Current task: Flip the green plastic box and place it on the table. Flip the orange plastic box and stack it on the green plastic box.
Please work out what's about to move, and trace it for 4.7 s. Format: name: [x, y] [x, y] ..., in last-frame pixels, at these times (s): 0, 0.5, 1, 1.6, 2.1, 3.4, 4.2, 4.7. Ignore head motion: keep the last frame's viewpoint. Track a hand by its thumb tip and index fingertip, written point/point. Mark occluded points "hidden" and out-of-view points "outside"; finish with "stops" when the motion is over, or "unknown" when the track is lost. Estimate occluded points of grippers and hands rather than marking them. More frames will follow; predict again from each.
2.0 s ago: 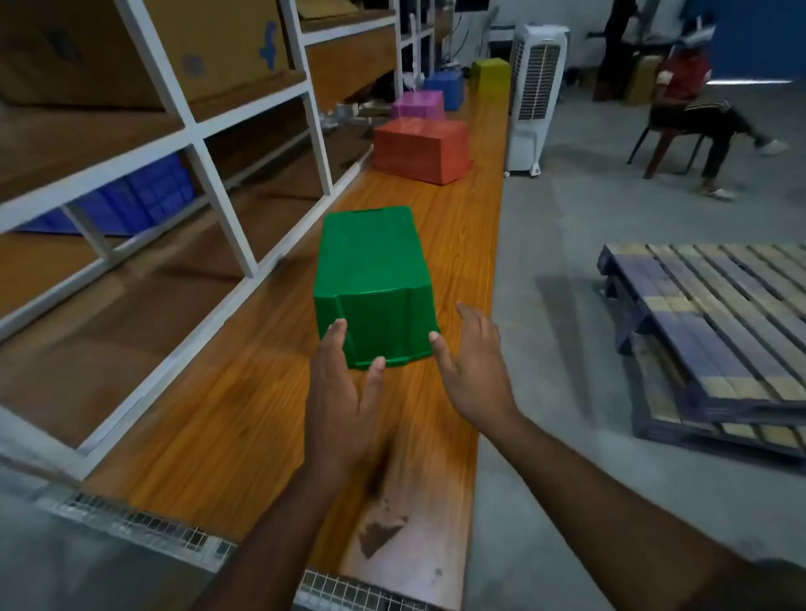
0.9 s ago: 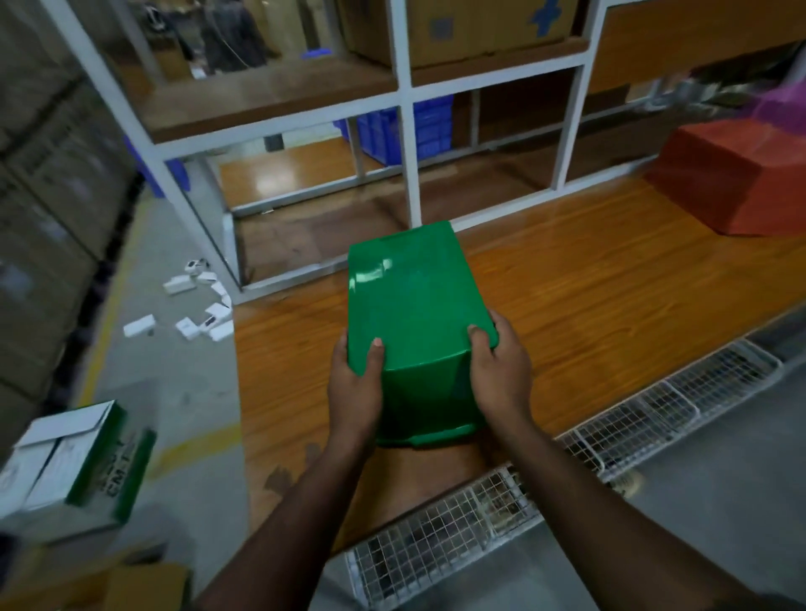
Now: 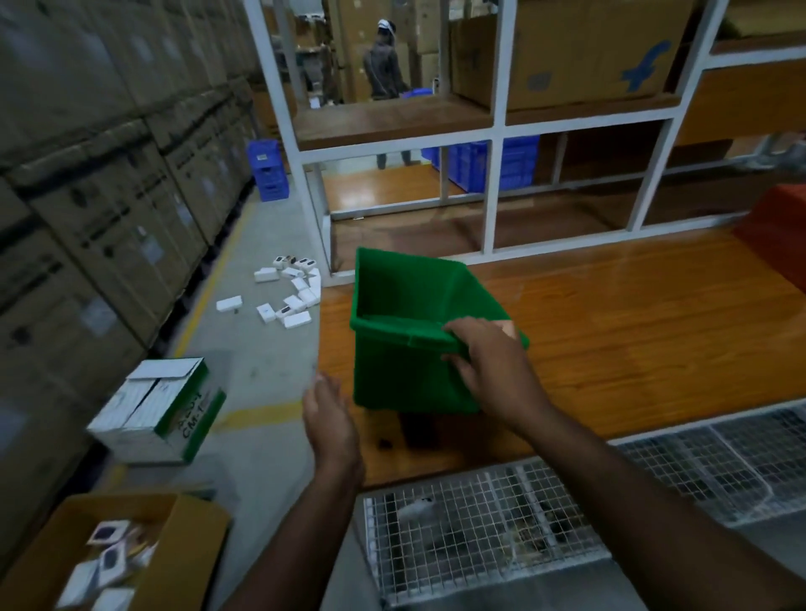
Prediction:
green plastic box: [422, 330] [390, 334] [350, 346] stops
orange plastic box: [778, 233] [778, 233] [778, 233] [778, 233] [778, 233] [790, 245] [655, 249] [539, 191]
left hand: [324, 380]/[337, 369] [408, 396]/[397, 398] [488, 354]/[472, 336] [755, 334]/[722, 309] outside outside/[802, 247] [660, 308]/[637, 297] [598, 199]/[513, 179]
right hand: [449, 355]/[439, 333] [440, 407]/[409, 388] [501, 365]/[498, 339] [774, 331]/[779, 313] outside outside [765, 285]/[771, 264] [571, 259]/[558, 242]

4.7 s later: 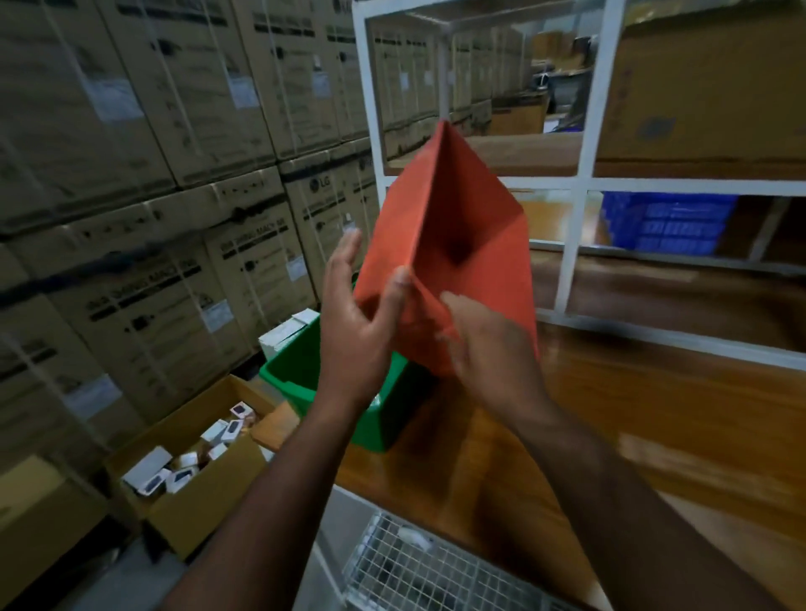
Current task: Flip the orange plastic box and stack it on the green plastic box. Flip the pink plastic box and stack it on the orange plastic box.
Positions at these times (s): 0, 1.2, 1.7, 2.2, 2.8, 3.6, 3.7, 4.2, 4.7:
orange plastic box: [451, 252] [362, 329] [367, 345] [358, 334] stops
left hand: [402, 269]/[358, 231] [259, 319]/[279, 299] [279, 350]/[282, 325] [431, 418]/[446, 384] outside outside outside outside outside
right hand: [442, 329]/[430, 307] [348, 344]/[385, 331] [350, 375]/[388, 363] [465, 443]/[508, 418] outside unknown

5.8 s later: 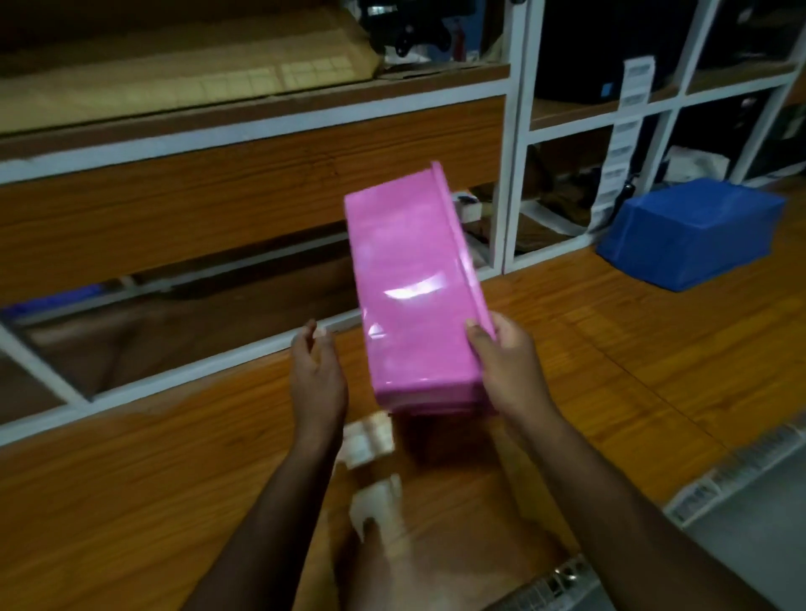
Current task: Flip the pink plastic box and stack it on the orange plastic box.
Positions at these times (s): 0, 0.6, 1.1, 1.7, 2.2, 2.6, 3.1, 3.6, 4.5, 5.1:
pink plastic box: [416, 292] [360, 358] [146, 497] outside outside outside outside outside outside outside
left hand: [320, 327]/[313, 317] [295, 413]/[302, 378] outside unknown
right hand: [467, 320]/[456, 324] [366, 458]/[349, 423] [267, 535]/[260, 461] outside unknown

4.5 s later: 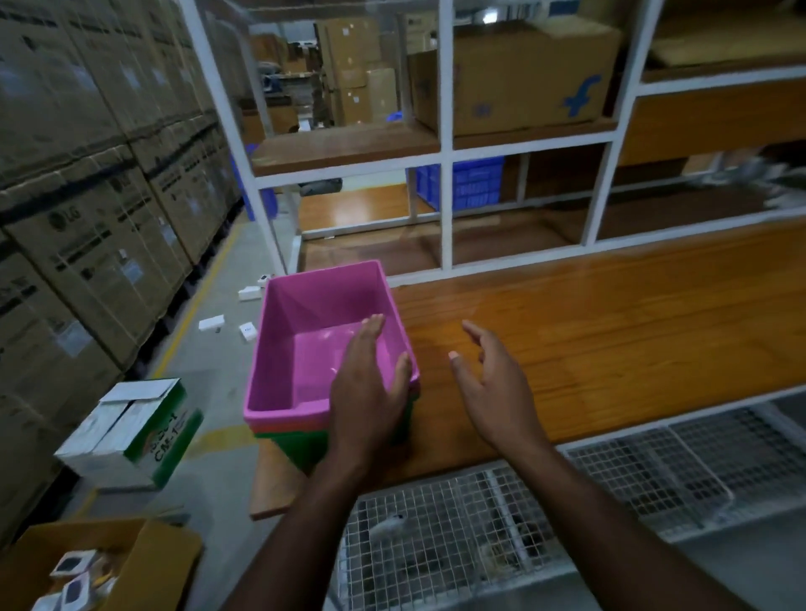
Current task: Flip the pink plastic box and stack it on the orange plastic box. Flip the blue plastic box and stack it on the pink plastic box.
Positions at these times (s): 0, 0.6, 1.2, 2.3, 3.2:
left hand: [404, 355]/[379, 315] [783, 359]/[756, 323] outside outside outside
right hand: [452, 350]/[465, 319] outside outside outside outside

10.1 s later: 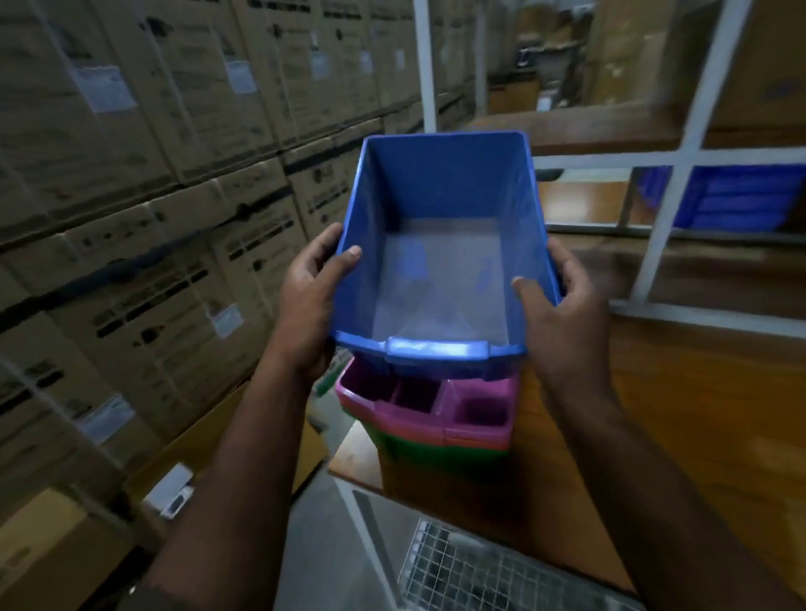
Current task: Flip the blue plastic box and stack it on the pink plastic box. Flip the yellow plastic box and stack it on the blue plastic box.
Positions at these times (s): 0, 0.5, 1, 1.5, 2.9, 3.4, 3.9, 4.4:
blue plastic box: [443, 252] [413, 321] [418, 344] [410, 344] hidden hidden hidden hidden
left hand: [355, 251]/[350, 229] [367, 307]/[373, 293] [386, 348]/[376, 322] [493, 373]/[485, 316] unknown
right hand: [522, 272]/[555, 230] [473, 339]/[513, 313] [464, 382]/[507, 350] [558, 420]/[597, 388] unknown

